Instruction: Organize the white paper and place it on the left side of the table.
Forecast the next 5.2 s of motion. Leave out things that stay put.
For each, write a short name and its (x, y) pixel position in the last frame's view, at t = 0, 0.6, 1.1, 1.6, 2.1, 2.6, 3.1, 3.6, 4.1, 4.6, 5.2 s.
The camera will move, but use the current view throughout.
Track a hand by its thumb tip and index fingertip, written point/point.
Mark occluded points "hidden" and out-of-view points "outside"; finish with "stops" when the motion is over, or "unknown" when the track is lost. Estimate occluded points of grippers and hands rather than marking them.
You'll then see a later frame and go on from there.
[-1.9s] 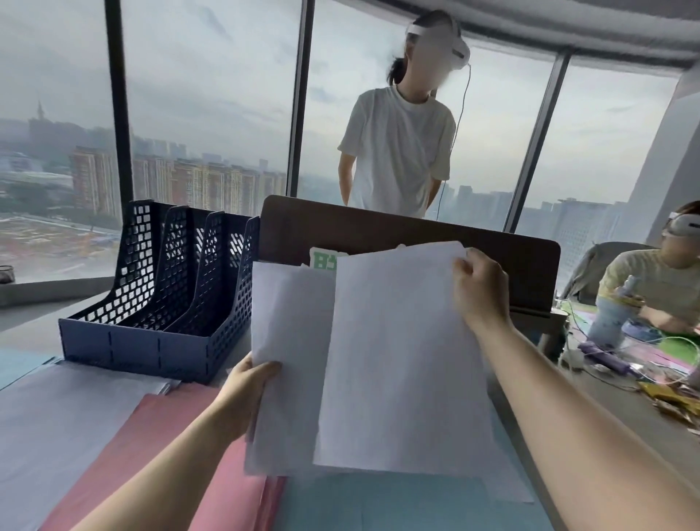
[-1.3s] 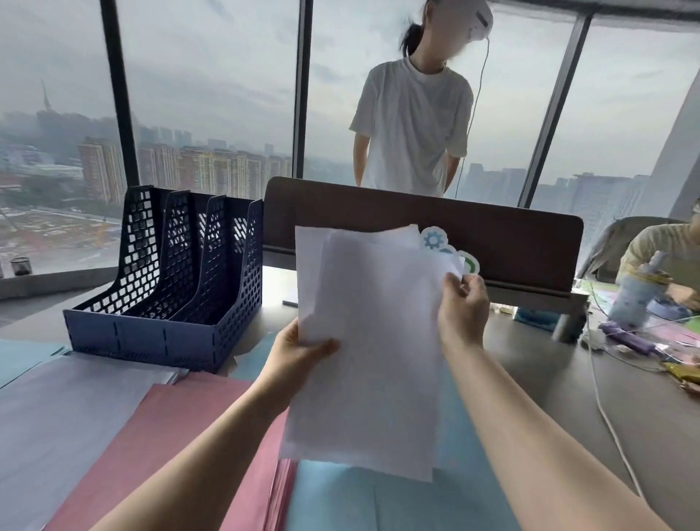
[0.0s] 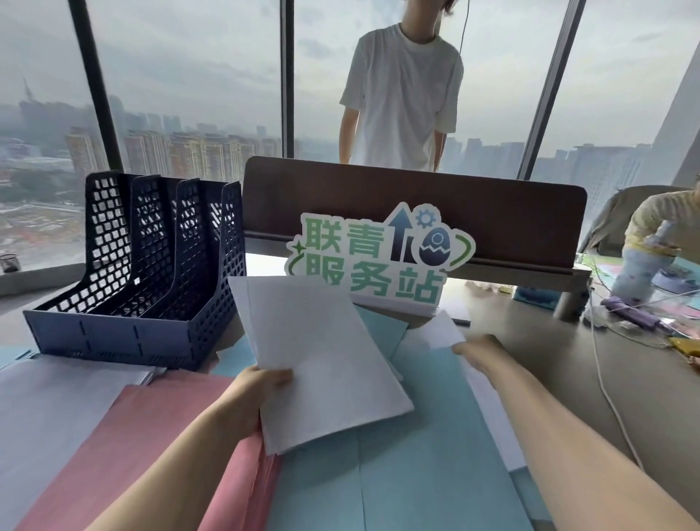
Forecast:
stack of white paper: (323, 361) (313, 357) (308, 347) (302, 341) (328, 373) (322, 430) (313, 436) (320, 388) (333, 295) (314, 286) outside
loose white sheets: (470, 389) (425, 336) (459, 301) (437, 254) (358, 367) hidden hidden hidden hidden hidden hidden
left hand: (293, 380)/(294, 376) (288, 371)/(290, 368) (281, 365)/(283, 355) (282, 351)/(286, 342) (271, 363)/(276, 361) (271, 381)/(277, 384) (271, 399)/(274, 386) (275, 347)/(278, 341) (288, 296)/(269, 285) (259, 309)/(260, 306) outside
right hand: (454, 354)/(463, 360) (426, 337)/(435, 335) (511, 250)/(512, 274) (533, 214)/(519, 210) (433, 326)/(427, 334) (370, 341)/(371, 359) (358, 354)/(360, 358) (371, 332)/(392, 323) (384, 289)/(403, 274) (366, 306)/(369, 297) (38, 464)/(24, 475)

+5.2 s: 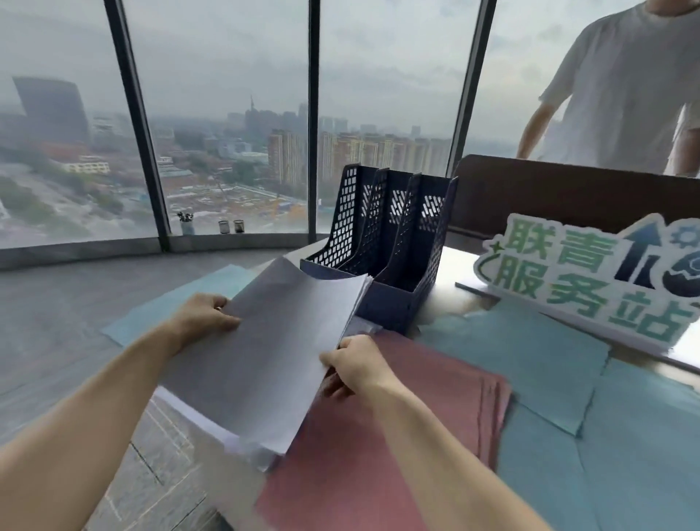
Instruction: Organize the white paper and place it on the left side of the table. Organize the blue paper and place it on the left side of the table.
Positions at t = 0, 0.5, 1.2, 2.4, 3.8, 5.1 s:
stack of blue paper: (525, 361) (525, 361) (535, 358) (467, 387) (520, 400) (467, 388)
left hand: (233, 327)/(234, 325) (263, 330)/(265, 303) (508, 396)/(493, 378) (419, 375)/(421, 370) (485, 363)/(487, 356) (424, 375)/(427, 360)
right hand: (330, 365)/(327, 368) (349, 346)/(361, 369) (564, 410)/(551, 392) (538, 397)/(555, 386) (604, 361)/(607, 373) (597, 406)/(610, 374)

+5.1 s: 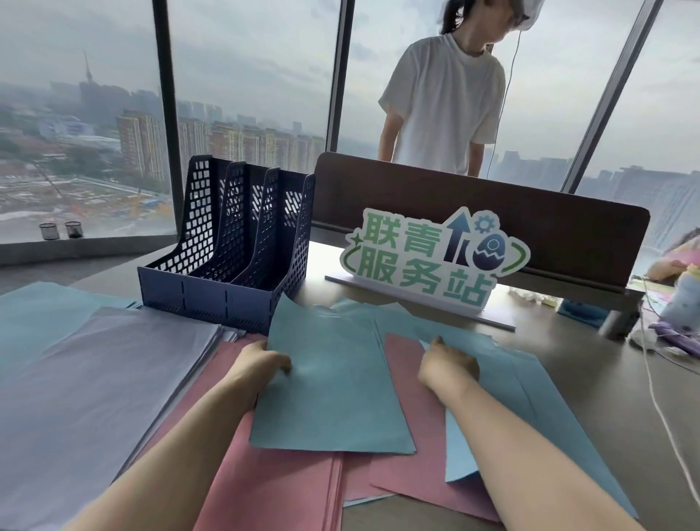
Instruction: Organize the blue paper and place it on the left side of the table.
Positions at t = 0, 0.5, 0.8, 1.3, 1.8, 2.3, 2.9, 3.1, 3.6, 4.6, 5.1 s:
stack of blue paper: (328, 378) (321, 404) (333, 390) (340, 386) (337, 391) (337, 386) (334, 385) (334, 388) (333, 373) (343, 361) (390, 385)
blue paper sheet: hidden hidden hidden (372, 314) (400, 317) (410, 322) (373, 311) (365, 310) (432, 226) hidden hidden
blue paper sheet: hidden hidden hidden hidden hidden hidden (529, 379) (529, 379) (529, 379) (529, 379) (537, 432)
left hand: (286, 375)/(290, 358) (287, 332)/(309, 351) (298, 361)/(303, 343) (297, 359)/(304, 352) (295, 363)/(302, 356) (297, 361)/(303, 356) (300, 356)/(300, 354) (302, 358)/(300, 356) (292, 355)/(298, 348) (309, 348)/(311, 332) (358, 365)/(358, 354)
right hand: (432, 369)/(441, 339) (296, 333)/(307, 334) (381, 340)/(378, 328) (409, 335)/(425, 323) (410, 317)/(410, 303) (441, 325)/(439, 315) (411, 333)/(415, 338) (412, 325)/(408, 327) (480, 245)/(476, 249) (474, 372)/(501, 375) (511, 404)/(542, 406)

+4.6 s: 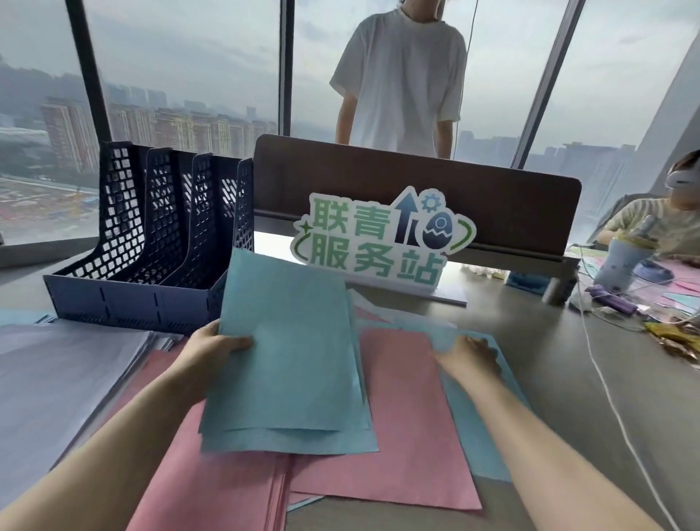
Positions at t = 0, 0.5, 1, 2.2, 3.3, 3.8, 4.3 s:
stack of blue paper: (290, 356) (341, 375) (337, 368) (339, 377) (393, 372) (395, 369) (403, 355)
blue paper sheet: (481, 416) (489, 403) (490, 327) hidden hidden hidden hidden
blue paper sheet: hidden (254, 325) (254, 325) (254, 325) (298, 322) (301, 316) (319, 248)
left hand: (252, 347)/(253, 330) (306, 358)/(306, 347) (299, 355)/(299, 344) (306, 365)/(302, 338) (297, 331)/(262, 311) (291, 306)/(284, 303) (282, 232)/(273, 229)
right hand: (426, 352)/(453, 351) (462, 379)/(491, 377) (508, 294)/(511, 293) (376, 348)/(390, 319) (432, 355)/(427, 357) (438, 352)/(433, 354) (451, 348)/(444, 350)

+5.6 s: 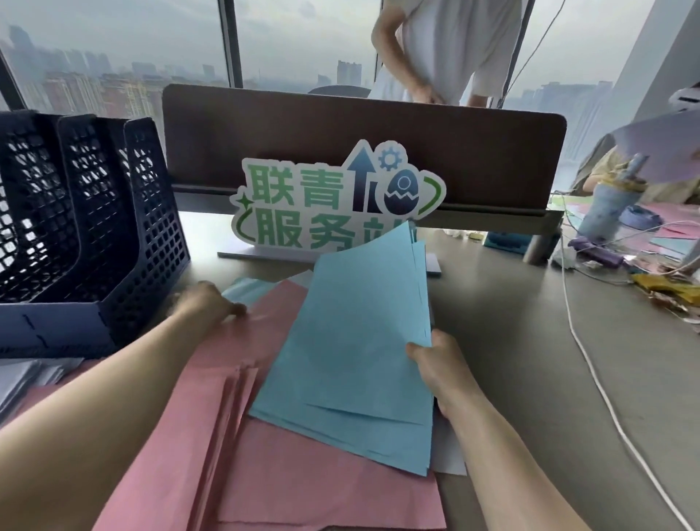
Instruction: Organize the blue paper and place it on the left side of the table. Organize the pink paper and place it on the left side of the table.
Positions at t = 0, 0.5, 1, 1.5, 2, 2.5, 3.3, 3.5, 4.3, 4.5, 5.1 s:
stack of blue paper: (359, 350) (356, 350) (366, 352) (377, 360) (350, 346) (356, 271) (354, 268) (274, 246) outside outside outside
blue paper sheet: (246, 291) (250, 275) (226, 178) (292, 276) hidden hidden hidden hidden hidden hidden hidden
left hand: (249, 308)/(215, 314) (233, 281)/(226, 283) (182, 154)/(172, 154) (234, 222)/(227, 215) (290, 291)/(287, 284) (299, 227)/(282, 206) (289, 289)/(296, 278) (201, 263)/(204, 252) outside outside outside
right hand: (410, 348)/(397, 341) (410, 350)/(397, 342) (418, 352)/(398, 345) (418, 343)/(404, 341) (403, 318)/(397, 316) (406, 276)/(401, 257) (407, 282)/(397, 266) (349, 255)/(340, 238) outside outside outside

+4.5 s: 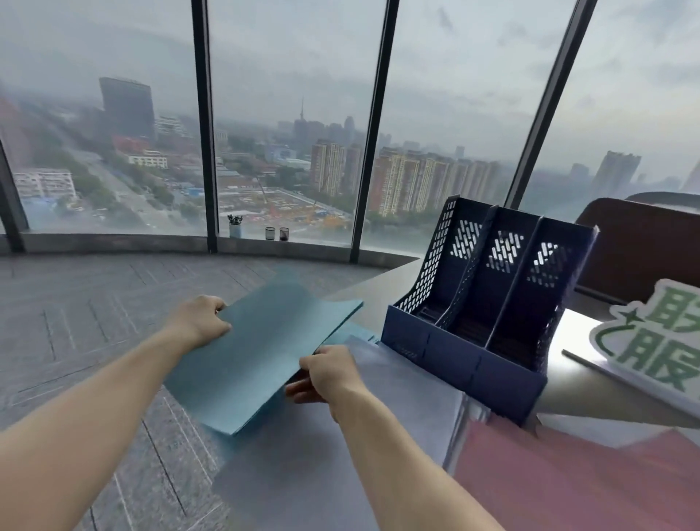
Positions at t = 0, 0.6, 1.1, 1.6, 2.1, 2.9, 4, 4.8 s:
stack of blue paper: (260, 350) (250, 364) (250, 364) hidden hidden hidden hidden hidden
pink paper sheets: (656, 493) (656, 493) (656, 493) (656, 493) outside outside outside outside
left hand: (225, 328)/(227, 321) (307, 335)/(312, 324) (672, 514)/(656, 474) outside/(648, 459) outside outside outside outside/(621, 447)
right hand: (310, 372)/(301, 367) (378, 374)/(381, 397) outside outside outside outside outside outside

